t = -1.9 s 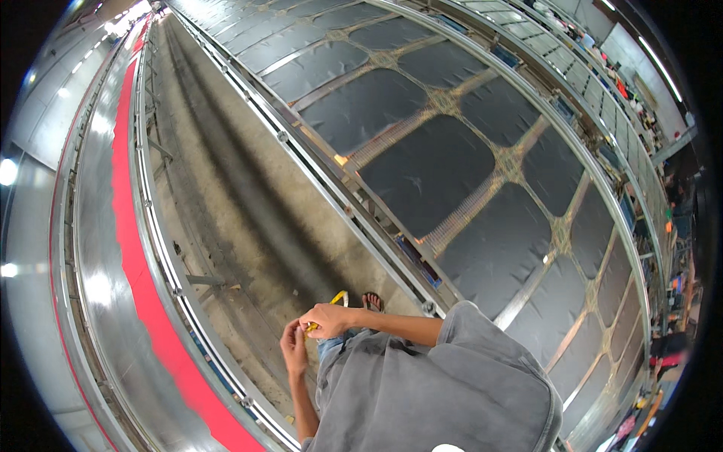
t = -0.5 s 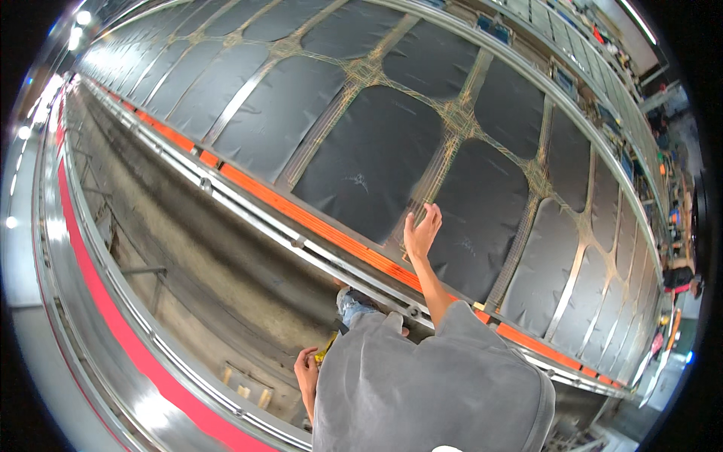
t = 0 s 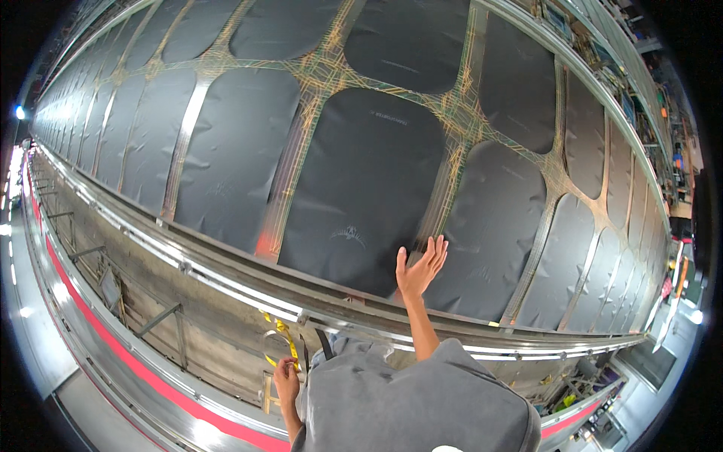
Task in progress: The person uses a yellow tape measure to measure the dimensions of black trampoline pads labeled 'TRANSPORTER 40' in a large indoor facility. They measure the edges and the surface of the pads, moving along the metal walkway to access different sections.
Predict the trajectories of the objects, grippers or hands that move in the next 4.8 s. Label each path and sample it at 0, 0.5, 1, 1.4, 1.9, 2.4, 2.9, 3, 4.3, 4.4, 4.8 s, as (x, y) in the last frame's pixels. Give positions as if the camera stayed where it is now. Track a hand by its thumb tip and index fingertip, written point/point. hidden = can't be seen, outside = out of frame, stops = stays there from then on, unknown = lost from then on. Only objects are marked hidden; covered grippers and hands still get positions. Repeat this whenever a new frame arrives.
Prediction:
yellow and white tape measure: (288, 341) (297, 343) (294, 344) (294, 343) (298, 333) (283, 319) (240, 325) (228, 326) (106, 253) (105, 255) (78, 234)
left hand: (291, 365)/(294, 361) (289, 347)/(295, 347) (288, 346)/(293, 346) (287, 345)/(292, 345) (289, 337)/(292, 325) (277, 335)/(276, 324) (226, 333)/(227, 324) (216, 336)/(216, 327) (111, 257)/(112, 252) (103, 250)/(104, 246) (71, 231)/(73, 225)

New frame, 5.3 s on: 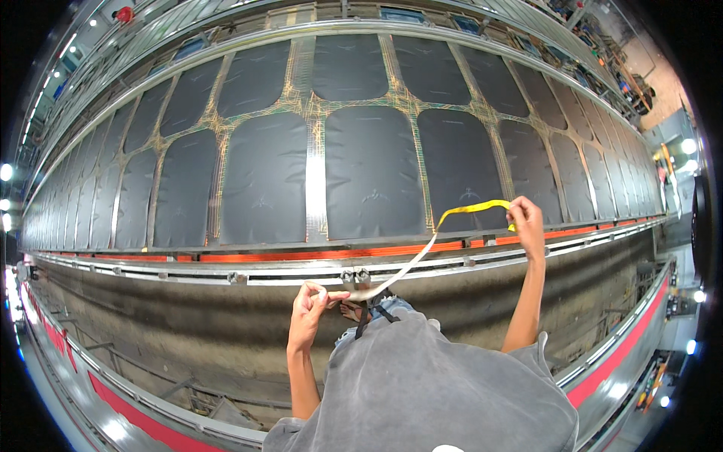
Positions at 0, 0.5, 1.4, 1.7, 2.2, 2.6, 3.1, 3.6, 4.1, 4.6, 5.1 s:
yellow and white tape measure: (434, 237) (429, 178) (340, 143) (341, 135) (349, 131) stops
left hand: (327, 292)/(325, 294) (319, 194)/(315, 198) (332, 123)/(332, 123) (337, 116)/(336, 115) (350, 112)/(349, 109) stops
right hand: (511, 207)/(508, 212) (369, 197)/(363, 193) (340, 159)/(342, 149) (340, 156)/(340, 143) (341, 152)/(344, 141) (348, 155)/(350, 143) (350, 158)/(354, 145) stops

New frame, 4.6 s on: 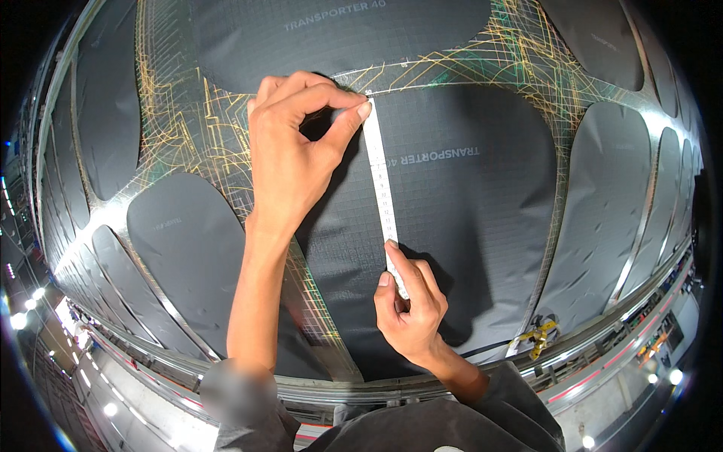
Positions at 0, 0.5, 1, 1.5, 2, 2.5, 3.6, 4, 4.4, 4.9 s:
yellow and white tape measure: (386, 212) (387, 212) (392, 212) (391, 211) (392, 209) (391, 211) (391, 210) (406, 208) (458, 213) (459, 201)
left hand: (361, 112)/(353, 103) (363, 113)/(356, 101) (364, 108)/(358, 100) (365, 107)/(358, 98) (366, 108)/(360, 99) (365, 108)/(358, 98) (366, 105)/(360, 96) (371, 109)/(358, 96) (447, 105)/(439, 92) (443, 99)/(429, 85)
right hand: (387, 277)/(392, 242) (388, 278)/(393, 243) (392, 276)/(399, 240) (392, 276)/(399, 240) (391, 276)/(399, 240) (390, 276)/(398, 240) (391, 276)/(399, 240) (403, 279)/(417, 244) (444, 281)/(460, 247) (442, 270)/(458, 234)

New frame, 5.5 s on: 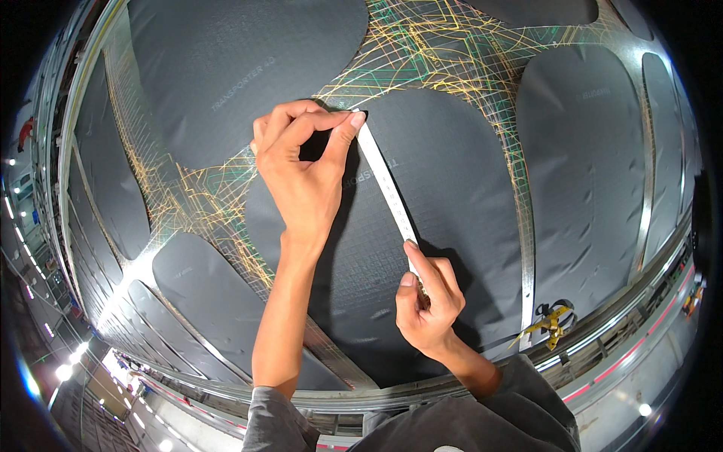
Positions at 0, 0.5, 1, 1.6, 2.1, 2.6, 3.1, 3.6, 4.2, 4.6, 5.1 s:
yellow and white tape measure: (400, 215) (397, 214) (398, 213) (397, 213) (398, 212) (405, 217) (492, 370) outside (359, 434) (356, 429) (287, 417)
left hand: (357, 122)/(344, 115) (361, 122)/(347, 118) (362, 121)/(348, 118) (361, 121)/(345, 117) (360, 124)/(347, 117) (368, 121)/(356, 118) (418, 328)/(390, 300) (420, 426)/(415, 411) (350, 428)/(362, 422) (373, 409)/(379, 406) (335, 406)/(342, 406)
right hand: (410, 276)/(411, 242) (407, 277)/(406, 241) (408, 277)/(407, 239) (409, 276)/(407, 240) (409, 275)/(408, 240) (420, 265)/(413, 235) (459, 312)/(461, 284) outside outside outside (201, 426)/(199, 421)

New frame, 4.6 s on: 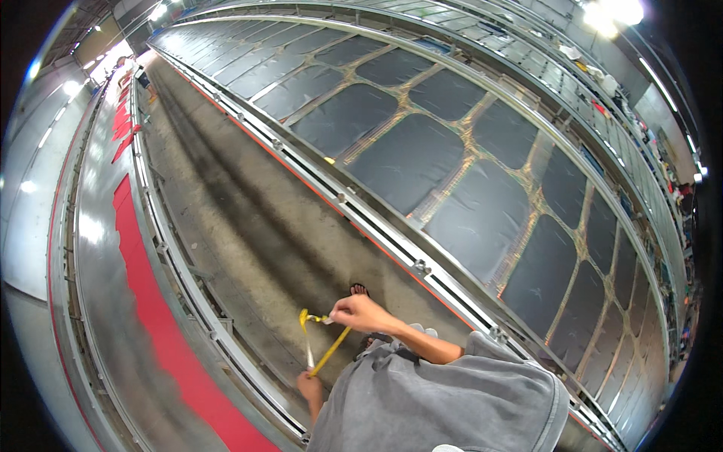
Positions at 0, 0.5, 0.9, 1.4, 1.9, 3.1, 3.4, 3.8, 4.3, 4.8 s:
yellow and white tape measure: (330, 351) (350, 259) (287, 225) (234, 215) (210, 181) (183, 132) (184, 137) (179, 122) (182, 101) (175, 108)
left hand: (310, 368)/(311, 374) (290, 325)/(289, 333) (270, 306)/(275, 315) (241, 277)/(249, 284) (208, 219)/(211, 229) (176, 157)/(176, 162) (177, 167)/(174, 174) (173, 147)/(171, 154) (169, 119)/(170, 118) (170, 124)/(173, 123)
right hand: (334, 315)/(333, 315) (406, 155)/(405, 155) (297, 150)/(297, 140) (214, 170)/(219, 171) (214, 149)/(219, 150) (185, 109)/(189, 110) (183, 115)/(187, 115) (181, 94)/(186, 92) (196, 87)/(201, 87) (182, 101)/(187, 95)

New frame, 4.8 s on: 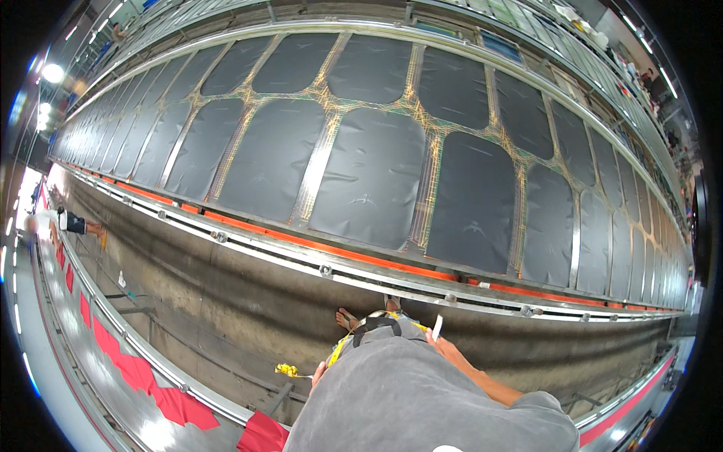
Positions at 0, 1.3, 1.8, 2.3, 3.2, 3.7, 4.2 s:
yellow and white tape measure: (337, 350) (354, 323) stops
right hand: (434, 355)/(427, 335) (421, 340)/(413, 324) stops

